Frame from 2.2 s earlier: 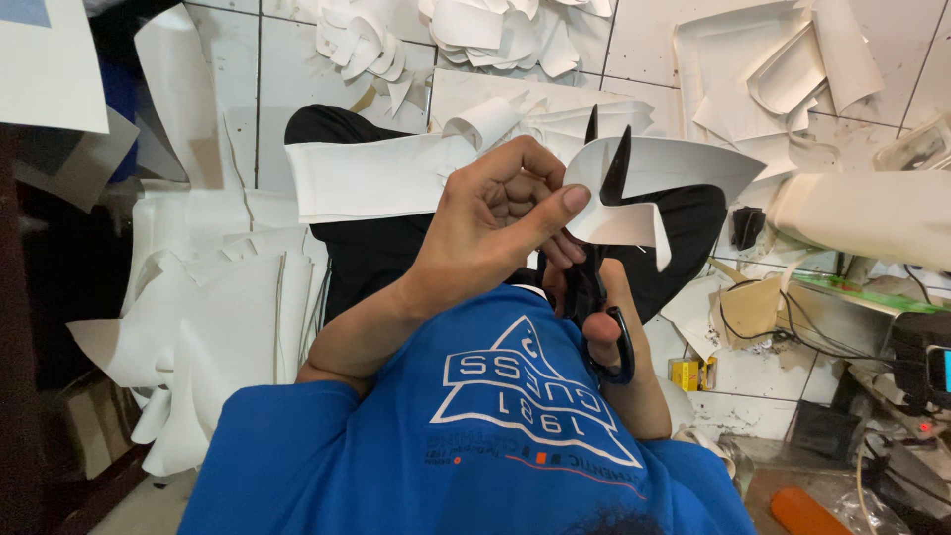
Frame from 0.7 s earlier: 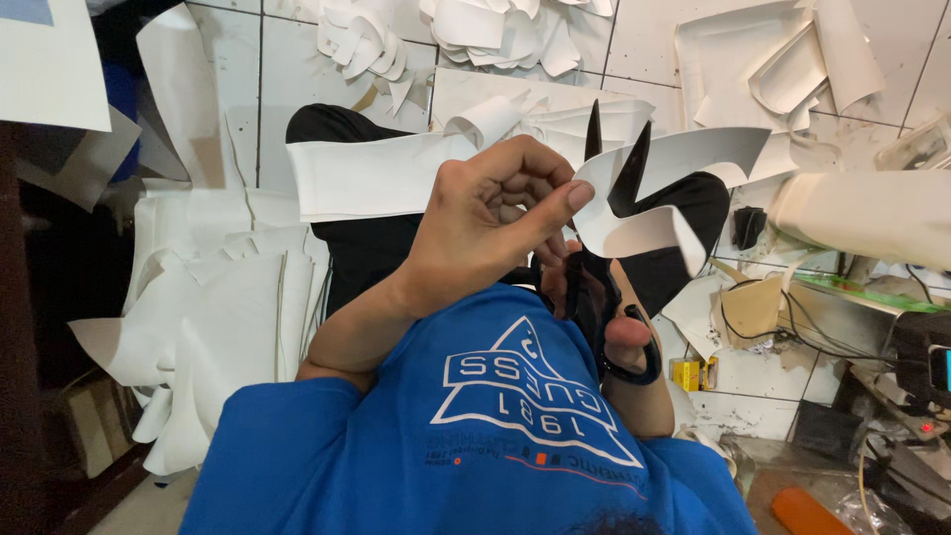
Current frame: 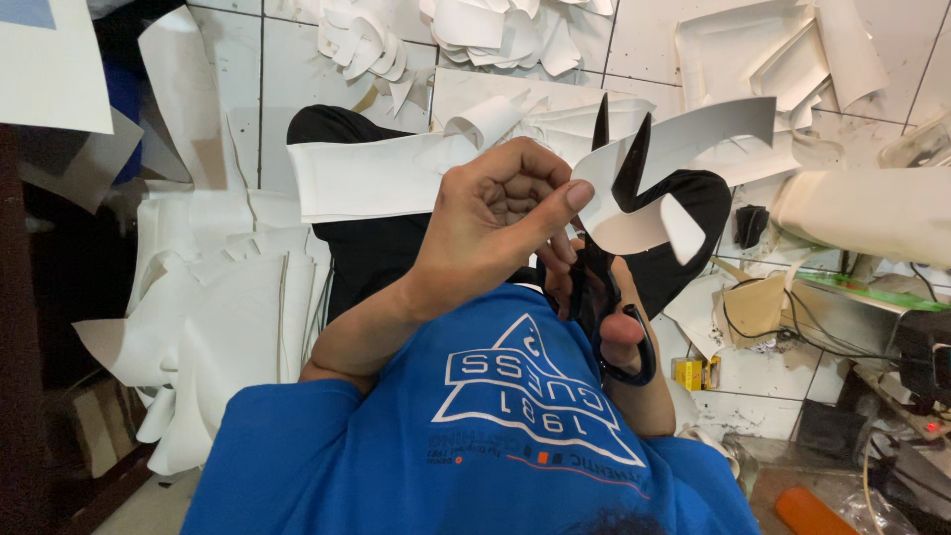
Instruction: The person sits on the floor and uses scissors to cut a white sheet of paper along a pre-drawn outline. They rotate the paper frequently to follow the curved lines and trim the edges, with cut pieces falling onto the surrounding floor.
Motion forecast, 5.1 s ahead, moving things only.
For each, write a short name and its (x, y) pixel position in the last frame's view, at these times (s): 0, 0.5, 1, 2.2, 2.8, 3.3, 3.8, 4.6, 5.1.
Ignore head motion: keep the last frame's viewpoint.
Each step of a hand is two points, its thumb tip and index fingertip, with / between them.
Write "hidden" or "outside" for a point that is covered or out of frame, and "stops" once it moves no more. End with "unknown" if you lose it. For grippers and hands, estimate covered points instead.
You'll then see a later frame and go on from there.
large black scissors: (597, 250) (598, 266) (601, 274) (604, 279) (596, 277) (607, 251) stops
curved white paper strip: (602, 190) (576, 206) (597, 198) (613, 200) (613, 194) (610, 207) (604, 211) (590, 223) (545, 222)
left hand: (589, 202)/(572, 204) (567, 184)/(565, 143) (585, 205)/(607, 150) (607, 218)/(619, 154) (601, 215)/(611, 151) (600, 235)/(618, 159) (593, 237)/(610, 162) (573, 243)/(607, 178) (529, 219)/(591, 172)
right hand: (639, 343)/(552, 285) (652, 353)/(582, 321) (644, 346)/(570, 313) (605, 350)/(562, 321) (585, 336)/(563, 317) (591, 345)/(569, 324) (582, 319)/(560, 312) (588, 316)/(577, 285) (609, 328)/(588, 308)

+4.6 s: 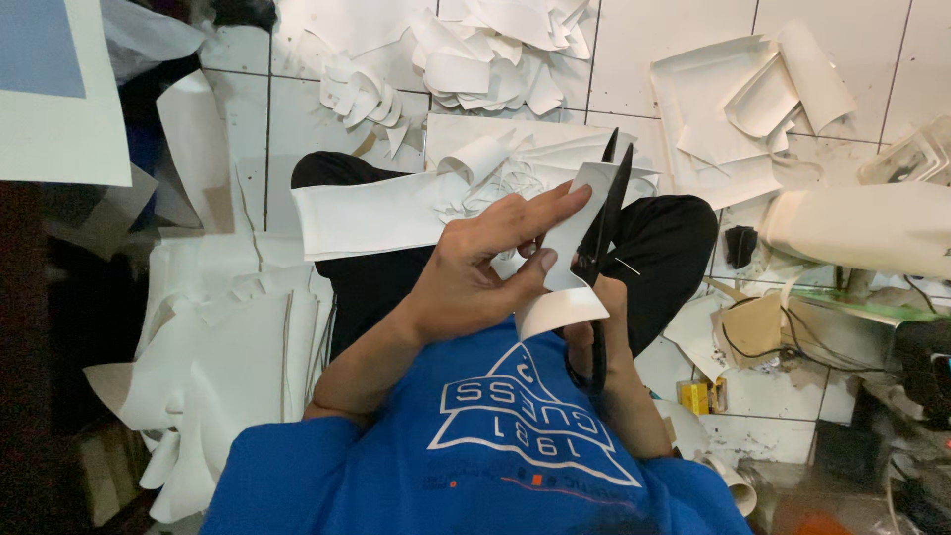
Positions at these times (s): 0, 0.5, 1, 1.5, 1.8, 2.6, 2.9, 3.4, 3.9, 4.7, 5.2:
large black scissors: (590, 262) (589, 266) (587, 261) (615, 255) (616, 272) (625, 261) (629, 212) (671, 206) (665, 207) (586, 293) (574, 317)
curved white paper strip: (566, 245) (523, 245) (498, 254) (495, 172) (379, 98) hidden hidden hidden hidden hidden hidden
wide white paper sheet with outline: (475, 156) (475, 156) (475, 156) (475, 156) (475, 156) (505, 181) (521, 261) (547, 227) (508, 184) (507, 153) (507, 170)
left hand: (553, 264)/(577, 204) (510, 243)/(560, 198) (486, 231)/(541, 190) (483, 185)/(479, 158) (359, 121)/(350, 113) (502, 156)/(508, 165) (527, 276)/(529, 253) (514, 211)/(490, 127) (483, 194)/(460, 158) (507, 159)/(506, 124) (541, 210)/(525, 155)
right hand: (576, 334)/(567, 306) (594, 343)/(577, 328) (597, 339)/(592, 333) (606, 280)/(598, 311) (614, 290)/(604, 316) (603, 305)/(608, 286) (575, 279)/(599, 242) (561, 247)/(609, 231) (568, 252)/(610, 241) (573, 334)/(575, 292) (567, 372)/(559, 345)

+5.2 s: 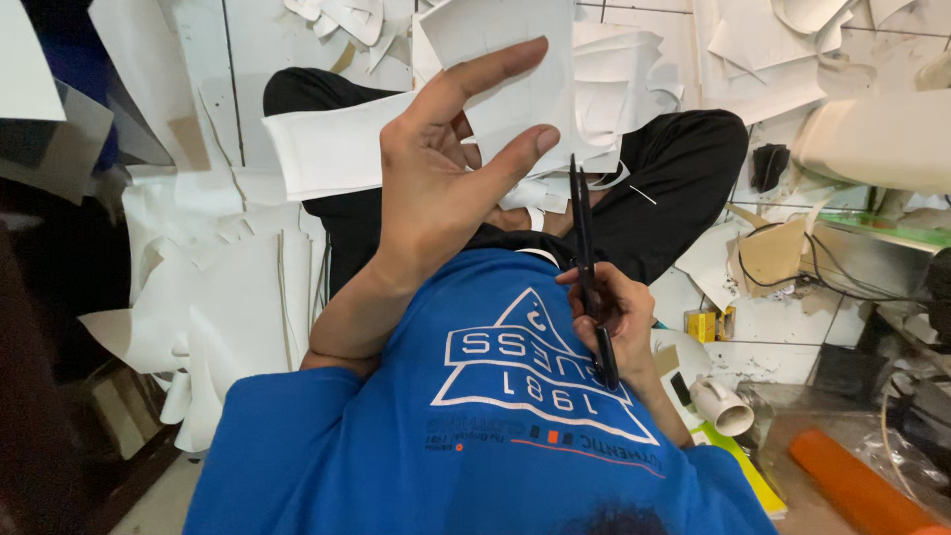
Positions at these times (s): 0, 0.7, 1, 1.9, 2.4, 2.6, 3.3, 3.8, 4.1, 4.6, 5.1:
large black scissors: (585, 260) (586, 231) (581, 214) (582, 210) (583, 210) (584, 212) (584, 210) (596, 224) (599, 214) (610, 207) (596, 210)
wide white paper sheet with outline: (505, 86) (520, 27) (549, 45) (551, 55) (556, 98) (554, 104) (554, 107) (574, 145) (571, 149) (581, 168) (571, 171)
left hand: (552, 137)/(532, 62) (567, 122)/(535, 15) (581, 131)/(566, 32) (580, 140)/(569, 45) (591, 147)/(586, 58) (585, 151)/(579, 63) (588, 153)/(587, 61) (602, 191)/(610, 106) (599, 193)/(606, 100) (595, 216)/(612, 111) (574, 133)/(580, 125)
right hand: (577, 322)/(568, 289) (571, 306)/(559, 269) (560, 300)/(547, 246) (555, 296)/(554, 267) (565, 302)/(548, 252) (567, 297)/(550, 251) (561, 292)/(554, 269) (580, 298)/(562, 249) (576, 285)/(563, 260) (576, 296)/(566, 250) (578, 306)/(561, 266)

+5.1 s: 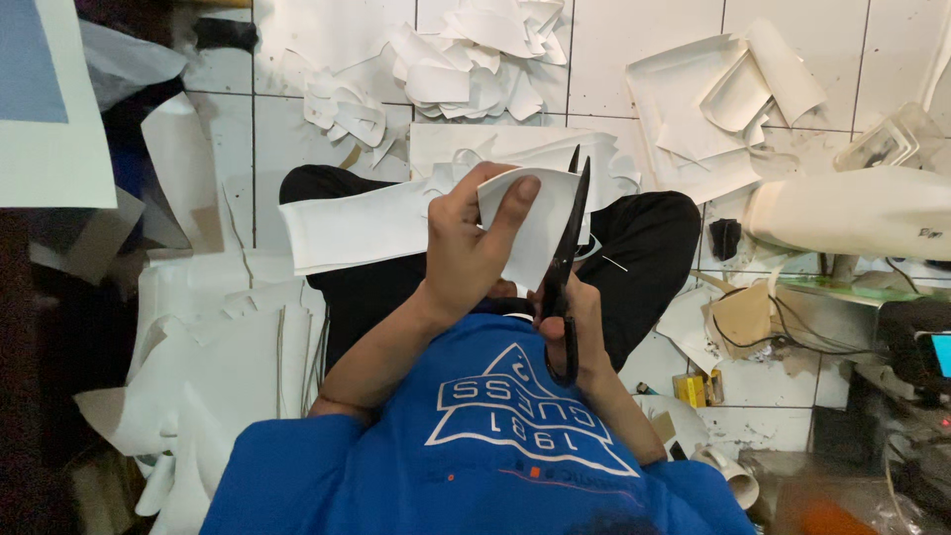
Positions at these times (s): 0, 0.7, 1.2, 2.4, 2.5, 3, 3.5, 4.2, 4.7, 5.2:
large black scissors: (563, 263) (564, 261) (591, 242) (547, 231) (542, 233) (550, 243) (554, 251) (562, 260) stops
wide white paper sheet with outline: (532, 223) (515, 232) (561, 165) (489, 164) (488, 167) (489, 165) (488, 159) (498, 163) (515, 179) (498, 167)
left hand: (532, 196)/(537, 190) (533, 203)/(544, 195) (436, 134)/(424, 108) (528, 220)/(510, 175) (525, 222)/(507, 178) (523, 216)/(513, 168) (518, 215)/(516, 170) (511, 224)/(527, 172) (510, 243)/(538, 198) (489, 235)/(527, 194)
right hand: (554, 343)/(539, 315) (560, 344)/(543, 313) (599, 319)/(555, 307) (542, 285)/(505, 243) (540, 293)/(506, 255) (538, 323)/(529, 297) (543, 329)/(533, 310) (552, 338)/(542, 316) (555, 326)/(539, 307) (556, 337)/(545, 322)

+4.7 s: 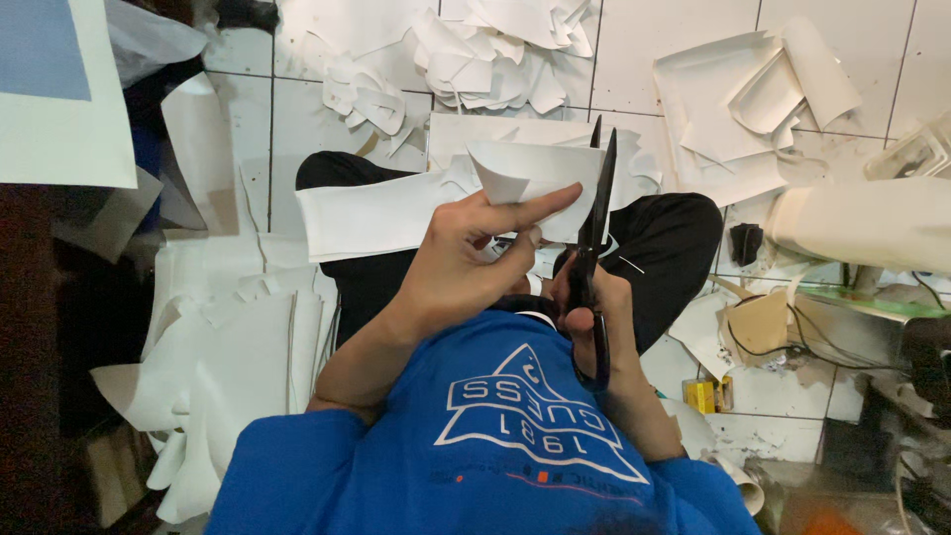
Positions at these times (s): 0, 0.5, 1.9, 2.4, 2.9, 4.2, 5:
large black scissors: (587, 259) (582, 264) (568, 261) (564, 267) (573, 263) (673, 222) (588, 237)
wide white paper sheet with outline: (544, 181) (528, 169) (518, 146) (522, 143) (540, 174) (540, 255) (452, 102)
left hand: (535, 247)/(568, 202) (514, 237)/(558, 199) (560, 194)/(542, 130) (550, 177)/(535, 95) (564, 209)/(557, 142) (548, 235)/(546, 124) (502, 157)/(472, 113)
right hand: (576, 334)/(557, 311) (576, 345)/(562, 326) (557, 337)/(546, 321) (558, 340)/(549, 321) (566, 340)/(553, 316) (610, 285)/(585, 268) (568, 269)/(566, 225)

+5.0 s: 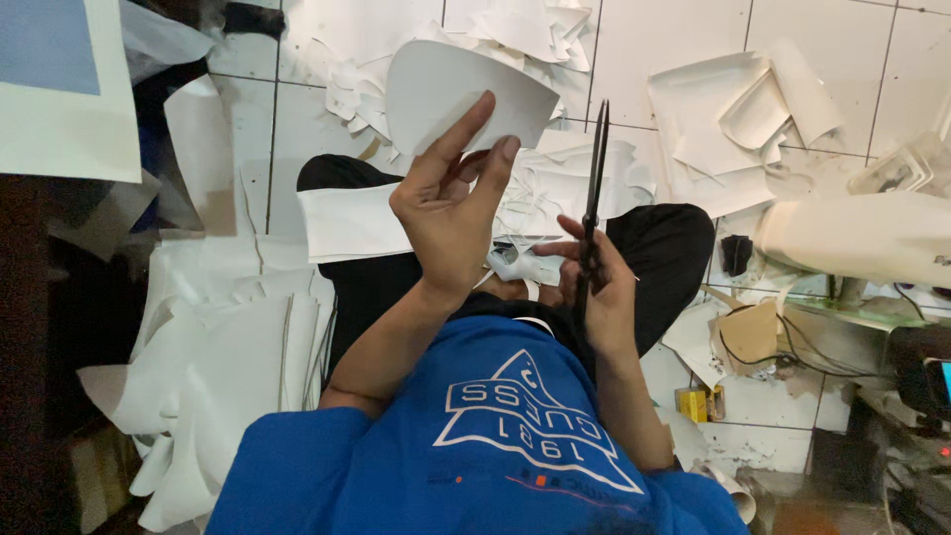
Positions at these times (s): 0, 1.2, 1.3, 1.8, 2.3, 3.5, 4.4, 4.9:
large black scissors: (588, 238) (566, 256) (567, 257) (569, 255) (570, 262) (564, 268) (563, 267) (565, 277)
wide white paper sheet with outline: (464, 101) (528, 138) (528, 139) (536, 141) (561, 120) (582, 145) (581, 175) (584, 200)
left hand: (511, 154)/(483, 112) (559, 197)/(540, 156) (560, 198)/(542, 156) (564, 203)/(546, 160) (555, 188)/(521, 130) (550, 217)/(552, 129) (550, 222)/(554, 138) (559, 234)/(569, 154)
right hand: (569, 268)/(566, 227) (566, 325)/(543, 283) (568, 328)/(545, 289) (569, 331)/(543, 293) (569, 334)/(551, 315) (562, 342)/(549, 330) (556, 344)/(546, 330) (572, 348)/(540, 314)

